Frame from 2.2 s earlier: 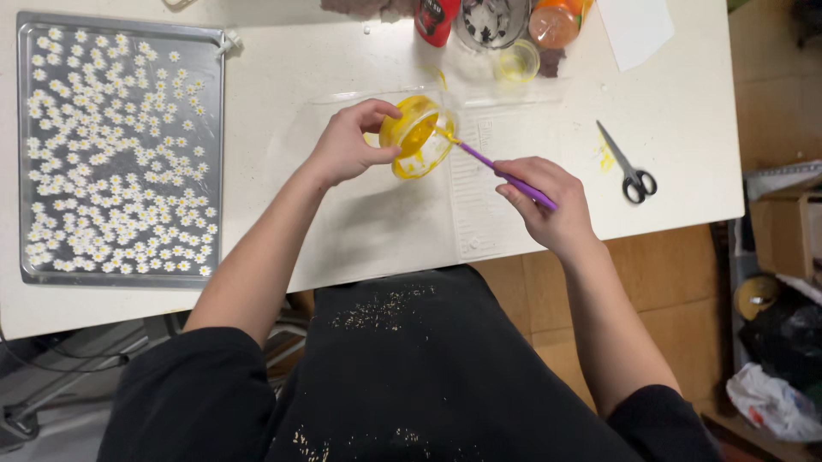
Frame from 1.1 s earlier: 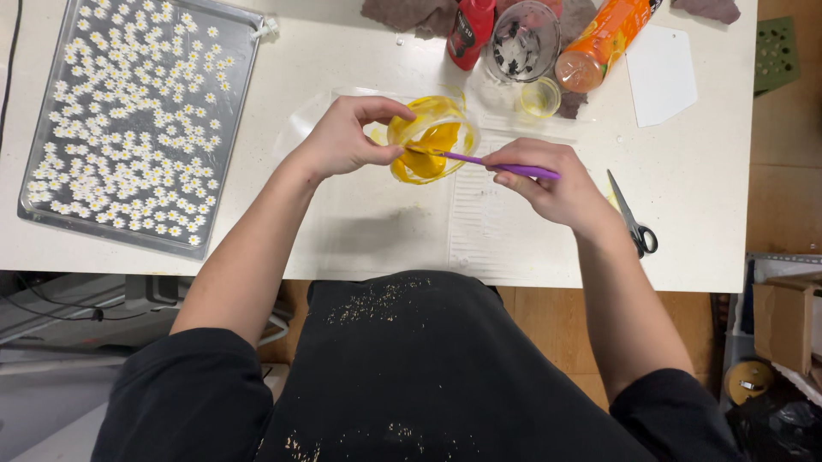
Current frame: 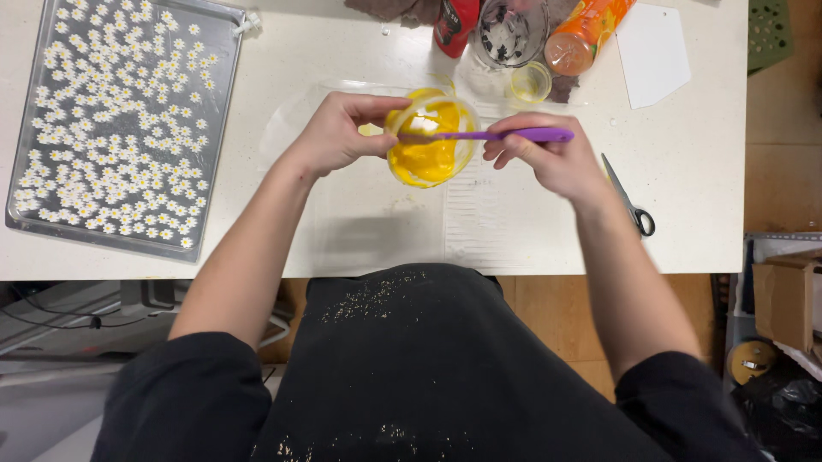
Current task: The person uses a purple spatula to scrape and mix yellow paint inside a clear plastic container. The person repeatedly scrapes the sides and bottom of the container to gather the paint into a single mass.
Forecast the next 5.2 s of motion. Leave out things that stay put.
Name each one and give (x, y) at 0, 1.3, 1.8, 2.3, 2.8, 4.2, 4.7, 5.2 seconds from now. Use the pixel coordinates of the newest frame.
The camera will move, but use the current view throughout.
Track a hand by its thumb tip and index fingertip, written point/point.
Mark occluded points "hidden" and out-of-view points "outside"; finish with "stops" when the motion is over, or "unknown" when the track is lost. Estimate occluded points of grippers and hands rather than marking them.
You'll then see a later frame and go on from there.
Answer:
clear plastic container with yellow paint: (429, 139) (420, 134) (420, 130) (417, 112) (428, 130) (376, 119) (383, 134) (374, 142)
purple spatula: (485, 136) (479, 181) (481, 173) (480, 160) (469, 179) (467, 195) (436, 191) (458, 219)
left hand: (393, 141)/(408, 106) (403, 170)/(420, 134) (405, 166)/(424, 130) (403, 140)/(408, 100) (402, 162)/(414, 126) (373, 149)/(370, 117) (367, 140)/(358, 117) (354, 144)/(346, 121)
right hand: (503, 137)/(491, 130) (487, 201)/(482, 186) (485, 194)/(480, 176) (502, 172)/(495, 161) (497, 185)/(482, 180) (483, 211)/(478, 204) (449, 216)/(445, 200) (473, 245)/(468, 230)

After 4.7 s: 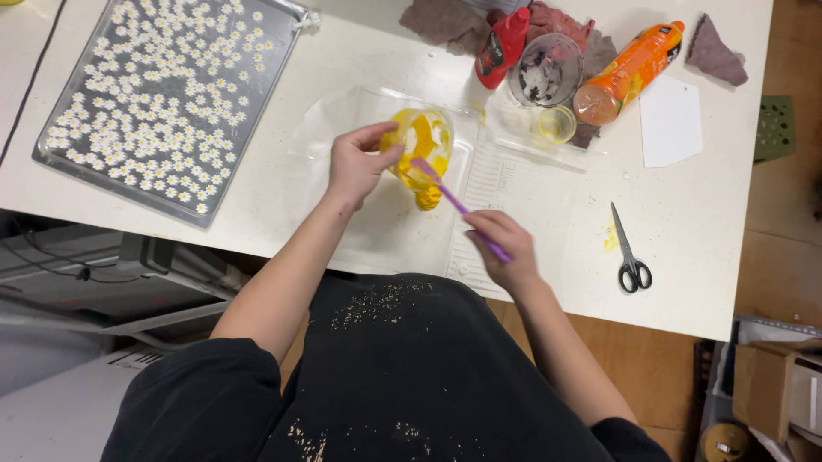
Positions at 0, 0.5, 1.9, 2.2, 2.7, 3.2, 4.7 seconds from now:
clear plastic container with yellow paint: (417, 145) (408, 151) (442, 174) (421, 155) (379, 138) (383, 134) (436, 166)
purple spatula: (460, 208) (478, 239) (464, 209) (489, 189) (475, 207) (489, 205) (468, 221)
left hand: (401, 148)/(396, 125) (389, 149)/(384, 126) (417, 158)/(420, 144) (392, 152)/(389, 132) (372, 146)/(360, 123) (380, 144)/(369, 122) (428, 169)/(419, 146)
right hand: (468, 235)/(468, 218) (488, 267)/(487, 251) (499, 218)/(484, 216) (526, 202)/(510, 197) (489, 222)/(483, 211) (503, 224)/(498, 213) (495, 232)/(482, 226)

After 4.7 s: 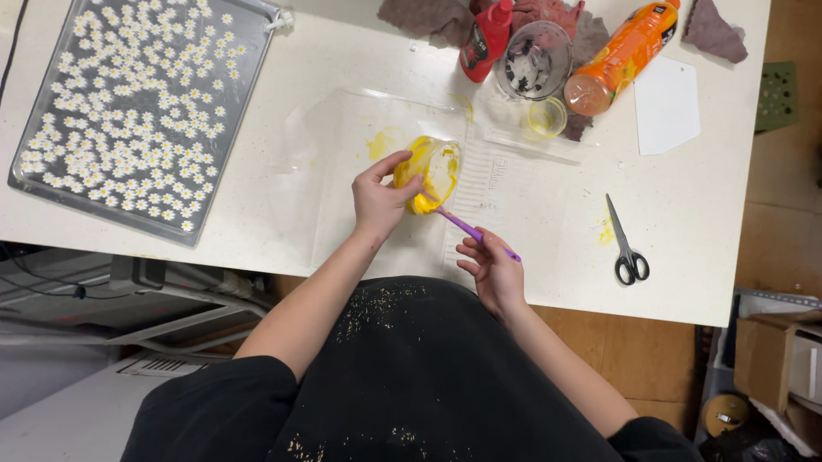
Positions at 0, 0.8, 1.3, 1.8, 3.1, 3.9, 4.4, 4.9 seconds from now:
clear plastic container with yellow paint: (428, 173) (383, 152) (375, 129) (383, 134) (412, 142) (432, 169) (344, 154) (354, 159)
purple spatula: (462, 226) (472, 209) (460, 215) (461, 218) (475, 196) (461, 215) (453, 202) (451, 209)
left hand: (419, 177)/(410, 154) (375, 160)/(355, 134) (379, 153)/(359, 122) (384, 159)/(365, 131) (403, 159)/(390, 123) (421, 182)/(410, 151) (329, 168)/(296, 144) (325, 167)/(308, 148)
right hand: (490, 236)/(477, 230) (495, 233)/(487, 216) (473, 234)/(468, 224) (473, 237)/(469, 229) (491, 223)/(488, 211) (494, 231)/(480, 227) (469, 225)/(464, 213) (460, 235)/(458, 224)

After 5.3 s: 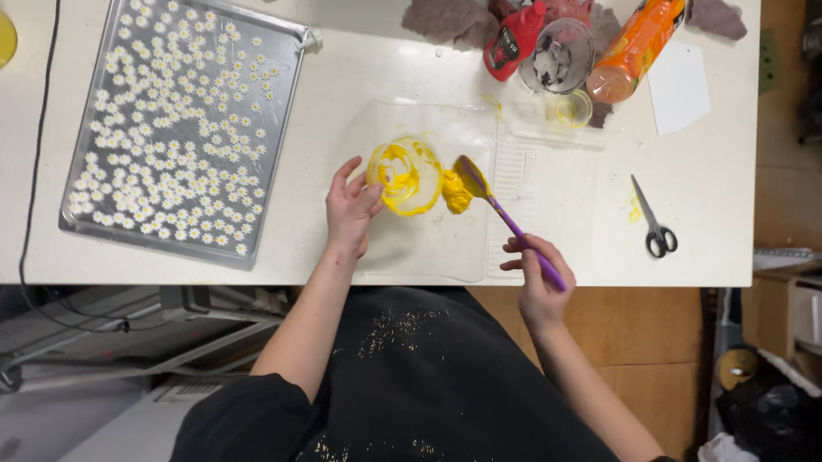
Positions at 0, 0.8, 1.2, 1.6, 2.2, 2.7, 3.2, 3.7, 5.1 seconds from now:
clear plastic container with yellow paint: (403, 176) (431, 201) (443, 216) (452, 214) (454, 212) (467, 208) (466, 196) (452, 168) (456, 158)
purple spatula: (509, 222) (477, 202) (528, 206) (506, 215) (550, 226) (517, 233) (489, 219) (507, 236) (520, 215)
left hand: (380, 187)/(359, 160) (398, 208)/(399, 177) (408, 211)/(416, 182) (420, 214)/(426, 180) (423, 213)/(429, 178) (439, 214)/(440, 183) (431, 212)/(425, 182) (422, 182)/(412, 155) (443, 172)/(437, 136)
right hand: (525, 250)/(521, 235) (498, 211)/(485, 203) (540, 215)/(530, 209) (539, 216)/(527, 210) (563, 238)/(553, 231) (543, 237)/(531, 231) (522, 241)/(511, 235) (521, 267)/(517, 252) (538, 239)/(535, 223)

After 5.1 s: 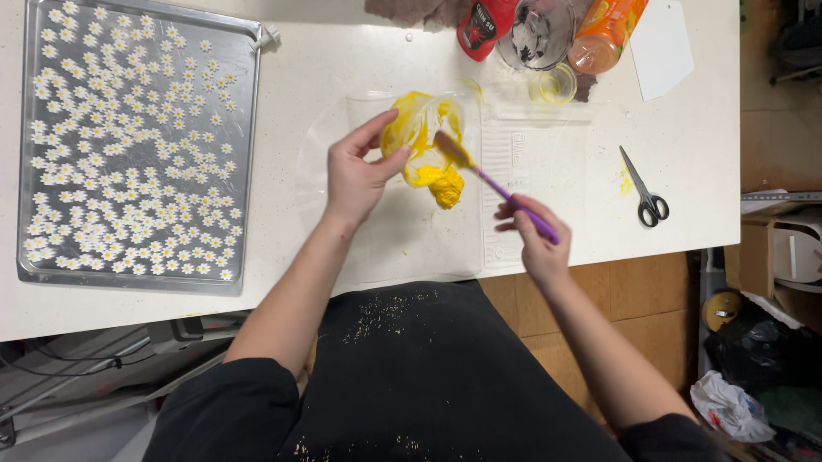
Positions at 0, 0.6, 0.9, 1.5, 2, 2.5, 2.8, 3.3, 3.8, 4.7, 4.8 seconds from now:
clear plastic container with yellow paint: (420, 135) (441, 167) (417, 156) (422, 133) (463, 130) (461, 168) (470, 151) (448, 118) (426, 130) (455, 199) (453, 198)
purple spatula: (496, 187) (467, 232) (513, 208) (500, 246) (522, 180) (486, 216) (490, 221) (505, 217) (522, 215) (493, 215) (493, 219)
left hand: (408, 151)/(397, 112) (430, 185)/(420, 152) (404, 165)/(381, 129) (406, 145)/(387, 105) (455, 151)/(452, 104) (446, 172)/(444, 130) (454, 158)/(454, 114) (438, 135)/(426, 92) (412, 140)/(389, 105) (431, 188)/(426, 170) (434, 180)/(427, 171)
right hand: (517, 211)/(512, 195) (506, 249)/(491, 243) (545, 237)/(533, 220) (516, 278)/(514, 265) (542, 196)/(535, 182) (518, 231)/(503, 222) (529, 231)/(512, 224) (523, 235)/(515, 225) (539, 233)/(532, 222) (512, 224)/(504, 214) (512, 228)/(504, 217)

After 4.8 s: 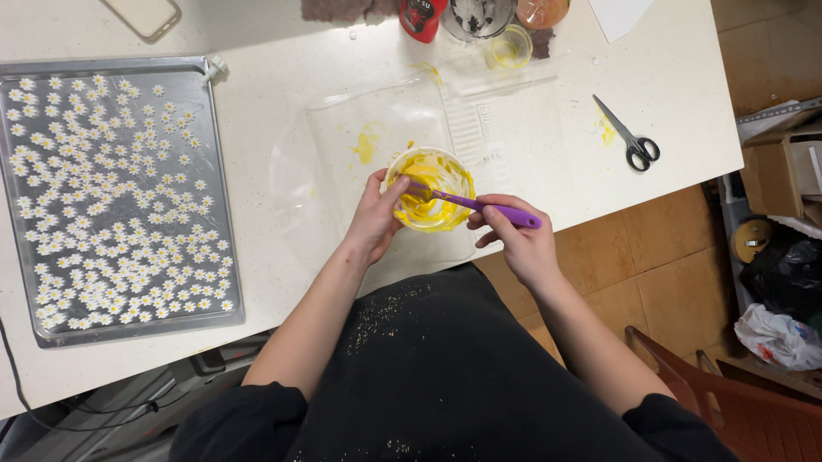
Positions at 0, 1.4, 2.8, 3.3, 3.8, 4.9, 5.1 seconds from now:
clear plastic container with yellow paint: (430, 190) (419, 189) (406, 204) (404, 174) (403, 152) (362, 120) (366, 121)
purple spatula: (470, 204) (474, 111) (500, 133) (486, 187) (469, 209) (471, 220) (488, 182)
left hand: (405, 177)/(401, 169) (398, 120)/(433, 141) (408, 163)/(425, 163) (391, 159)/(382, 131) (397, 158)/(366, 126) (334, 118)/(330, 101) (364, 129)/(333, 92)
right hand: (490, 209)/(481, 200) (489, 100)/(480, 103) (526, 123)/(513, 125) (510, 199)/(502, 192) (501, 211)/(488, 209) (496, 252)/(487, 236) (513, 210)/(507, 193)

